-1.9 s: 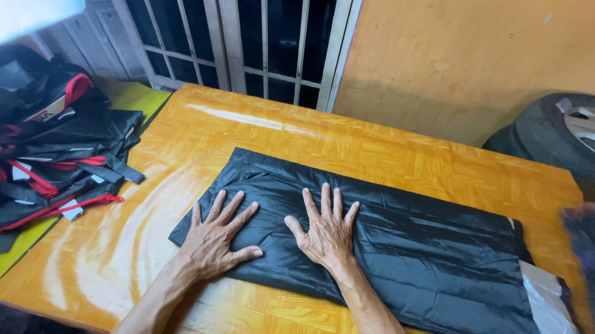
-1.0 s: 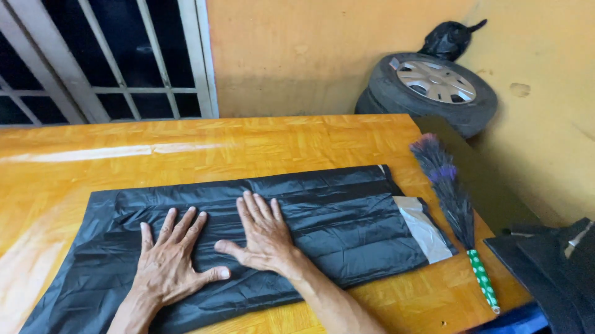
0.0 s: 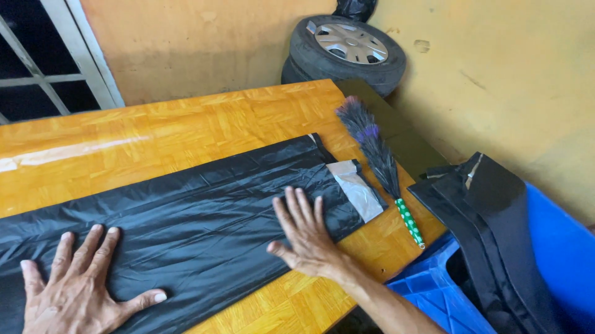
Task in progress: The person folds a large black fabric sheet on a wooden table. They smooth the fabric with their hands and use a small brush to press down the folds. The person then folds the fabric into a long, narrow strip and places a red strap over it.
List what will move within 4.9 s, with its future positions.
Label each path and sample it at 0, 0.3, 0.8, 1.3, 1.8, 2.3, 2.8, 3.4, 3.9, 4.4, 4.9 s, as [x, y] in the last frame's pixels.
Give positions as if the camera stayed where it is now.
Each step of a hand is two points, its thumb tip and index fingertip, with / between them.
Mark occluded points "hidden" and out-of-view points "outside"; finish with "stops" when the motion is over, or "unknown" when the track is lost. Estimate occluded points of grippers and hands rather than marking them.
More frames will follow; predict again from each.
left hand: [167, 291]/[115, 227] [168, 292]/[116, 227] [170, 292]/[117, 228] [167, 291]/[112, 227] [129, 260]/[80, 235] [78, 288]/[14, 257] [44, 305]/[28, 277] [128, 291]/[90, 261] [200, 265]/[177, 230] [201, 267]/[183, 242] [210, 270]/[182, 247]
right hand: [271, 251]/[274, 198] [318, 220]/[327, 184] [337, 192]/[357, 172] [207, 215]/[222, 177] [267, 182]/[296, 159] [267, 186]/[299, 162] [268, 185]/[299, 160] [270, 184]/[301, 157] [266, 185]/[297, 156] stops

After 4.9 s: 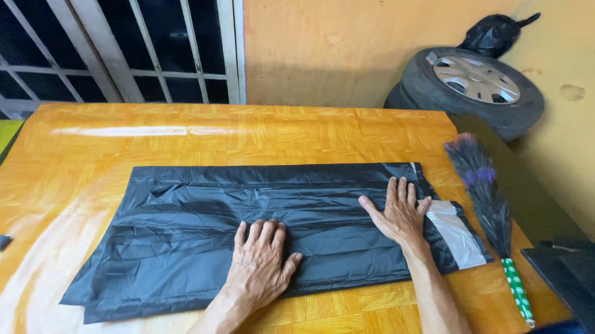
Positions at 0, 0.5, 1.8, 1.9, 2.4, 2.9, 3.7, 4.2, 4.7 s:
black fabric sheet with silver stripe: [270, 237] [270, 237] [270, 237] [287, 225] [287, 222] [282, 221] [283, 231] stops
right hand: [362, 198]/[394, 179] [364, 197]/[395, 177] [455, 202]/[444, 199] [454, 202]/[446, 202] [454, 198]/[458, 192] [445, 201]/[454, 200] [447, 223]/[457, 210] [356, 230]/[367, 195] [292, 234]/[301, 202]

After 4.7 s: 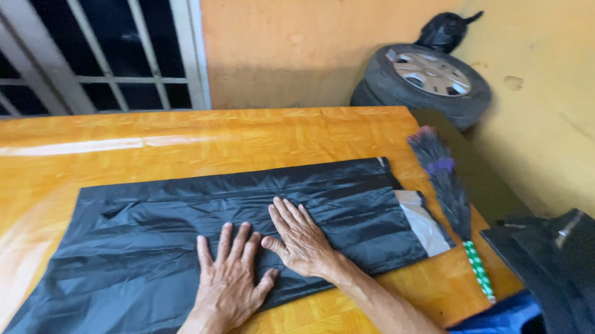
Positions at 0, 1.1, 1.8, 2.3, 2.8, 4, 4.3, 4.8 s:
black fabric sheet with silver stripe: [244, 239] [244, 239] [244, 239] [244, 239] [244, 239] [270, 244] [269, 245] [258, 253]
left hand: [277, 272]/[258, 234] [278, 269]/[260, 231] [253, 244]/[226, 207] [232, 245]/[203, 207] [201, 236]/[164, 209] [134, 205]/[133, 201] [133, 211]/[132, 203] [177, 246]/[152, 208]
right hand: [265, 243]/[272, 208] [328, 213]/[347, 186] [295, 227]/[307, 198] [271, 234]/[287, 201] [213, 243]/[221, 211] [205, 259]/[222, 207] stops

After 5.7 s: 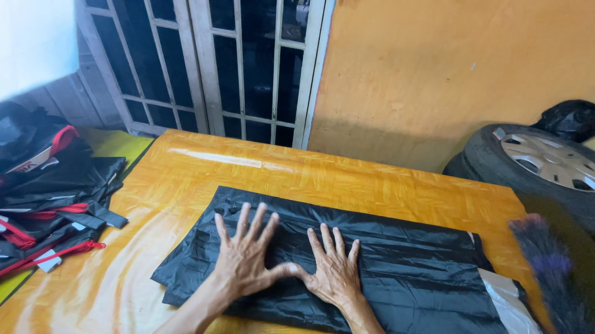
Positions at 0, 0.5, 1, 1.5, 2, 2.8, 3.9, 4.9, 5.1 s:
black fabric sheet with silver stripe: [342, 267] [342, 267] [342, 267] [342, 267] [342, 267] [342, 267] [329, 261] [334, 290] [338, 290]
left hand: [293, 269]/[277, 215] [272, 304]/[256, 233] [240, 275]/[212, 230] [239, 261]/[221, 228] [305, 261]/[310, 259] [325, 283]/[321, 261] [348, 320]/[330, 268] outside/[327, 287] [336, 329]/[327, 284]
right hand: [288, 267]/[310, 229] [288, 266]/[310, 229] [288, 268]/[310, 230] [287, 269]/[309, 231] [302, 270]/[313, 231] [352, 270]/[360, 243] [332, 250]/[338, 212] [342, 304]/[336, 298] [346, 312]/[338, 307]

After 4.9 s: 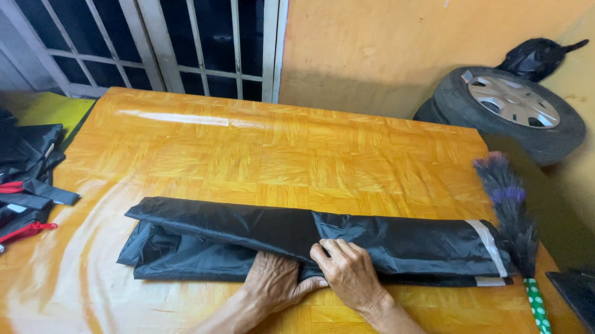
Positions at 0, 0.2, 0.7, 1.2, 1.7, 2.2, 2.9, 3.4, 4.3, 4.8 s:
black fabric sheet with silver stripe: [316, 244] [320, 244] [325, 248] [327, 250] [324, 248] [331, 251] [343, 251] [332, 238] stops
left hand: [328, 281]/[308, 240] [320, 278]/[308, 237] [318, 282]/[304, 243] [239, 276]/[220, 233] [165, 270]/[134, 279] [284, 280]/[299, 251] [270, 253]/[288, 235] [279, 257]/[293, 236] [303, 273]/[306, 242] [287, 261]/[275, 213]
right hand: [324, 254]/[318, 249] [328, 260]/[321, 257] [332, 273]/[317, 249] [332, 275]/[317, 239] [328, 274]/[314, 246] [331, 274]/[317, 249] [309, 310]/[311, 283] [331, 272]/[342, 233] [316, 236]/[327, 203] [308, 242]/[325, 204]

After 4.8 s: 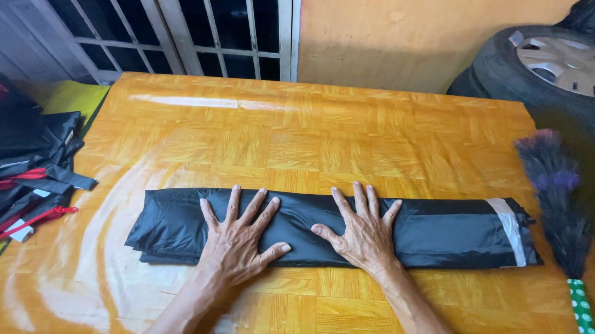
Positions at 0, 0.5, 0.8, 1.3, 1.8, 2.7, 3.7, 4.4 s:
black fabric sheet with silver stripe: [330, 230] [325, 229] [327, 231] [326, 231] [326, 232] [323, 230] [305, 222] [312, 220]
left hand: [290, 247]/[279, 198] [290, 248]/[279, 201] [262, 229]/[248, 192] [259, 237]/[238, 191] [230, 218]/[217, 189] [241, 231]/[205, 185] [303, 253]/[306, 205] [347, 233]/[330, 205]
right hand: [314, 228]/[333, 189] [287, 229]/[284, 192] [269, 243]/[274, 197] [266, 244]/[274, 197] [236, 234]/[235, 198] [259, 255]/[265, 201] [332, 247]/[334, 193] [404, 213]/[419, 184]

